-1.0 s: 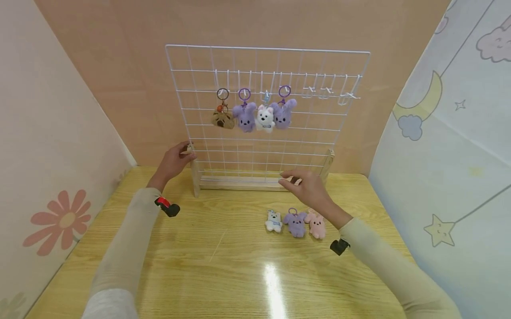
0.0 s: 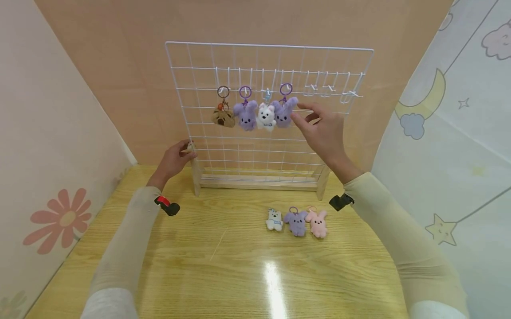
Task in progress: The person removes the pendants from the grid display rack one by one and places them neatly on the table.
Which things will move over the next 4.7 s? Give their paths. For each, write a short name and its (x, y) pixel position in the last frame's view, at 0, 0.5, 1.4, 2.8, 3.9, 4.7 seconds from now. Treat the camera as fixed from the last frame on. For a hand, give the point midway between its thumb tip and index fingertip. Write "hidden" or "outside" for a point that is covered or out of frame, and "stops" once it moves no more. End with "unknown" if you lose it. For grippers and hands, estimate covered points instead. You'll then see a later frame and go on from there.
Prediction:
purple bunny plush keychain: (283, 113) (283, 113) (283, 114) (286, 117) (279, 149) (271, 176)
right hand: (299, 108) (296, 95) (294, 88) (299, 90) (290, 126) (278, 158)

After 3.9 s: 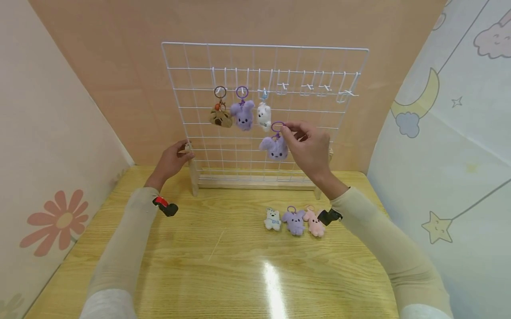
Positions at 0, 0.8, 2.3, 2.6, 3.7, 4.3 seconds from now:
purple bunny plush keychain: (276, 148) (269, 175) (253, 219) (254, 225) (255, 223) (254, 221)
right hand: (286, 125) (275, 158) (258, 209) (257, 215) (260, 207) (258, 205)

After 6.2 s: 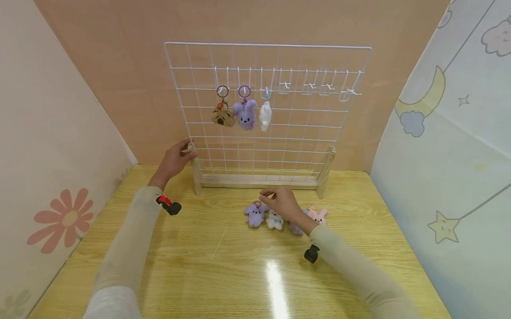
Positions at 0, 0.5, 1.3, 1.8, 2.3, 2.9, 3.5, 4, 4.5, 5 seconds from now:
right hand: (263, 198) (269, 171) (277, 120) (273, 102) (269, 97) (267, 96) (268, 95) (270, 94) (272, 97) (271, 100)

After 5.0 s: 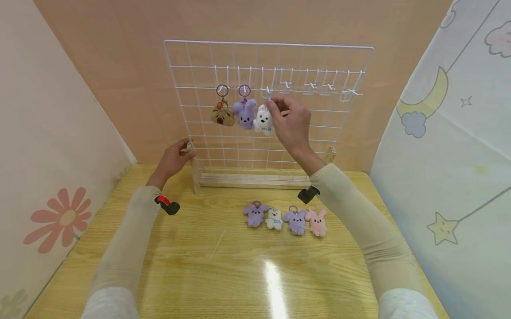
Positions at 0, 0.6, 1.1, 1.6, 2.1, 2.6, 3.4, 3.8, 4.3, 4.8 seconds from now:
white bear plush keychain: (263, 120) (258, 137) (250, 164) (244, 185) (238, 200) (236, 212) (232, 224) (233, 222) stops
right hand: (271, 100) (263, 119) (254, 151) (247, 174) (242, 191) (238, 202) (233, 217) (235, 212) stops

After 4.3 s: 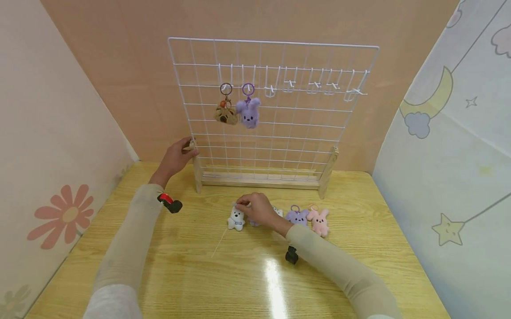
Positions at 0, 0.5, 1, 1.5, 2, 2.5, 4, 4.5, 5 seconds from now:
right hand: (238, 208) (237, 207) (237, 208) (241, 197) (246, 181) (252, 153) (254, 94) (255, 91) (254, 89)

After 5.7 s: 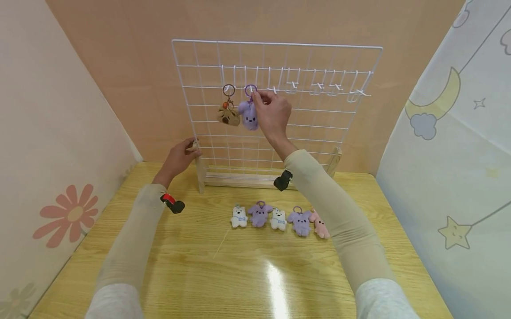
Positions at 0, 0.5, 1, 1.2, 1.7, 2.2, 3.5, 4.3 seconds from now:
purple bunny plush keychain: (249, 115) (249, 116) (249, 118) (250, 119) (248, 124) (244, 142) (229, 192) (223, 210)
right hand: (257, 89) (258, 91) (259, 93) (260, 93) (258, 99) (250, 120) (236, 174) (230, 194)

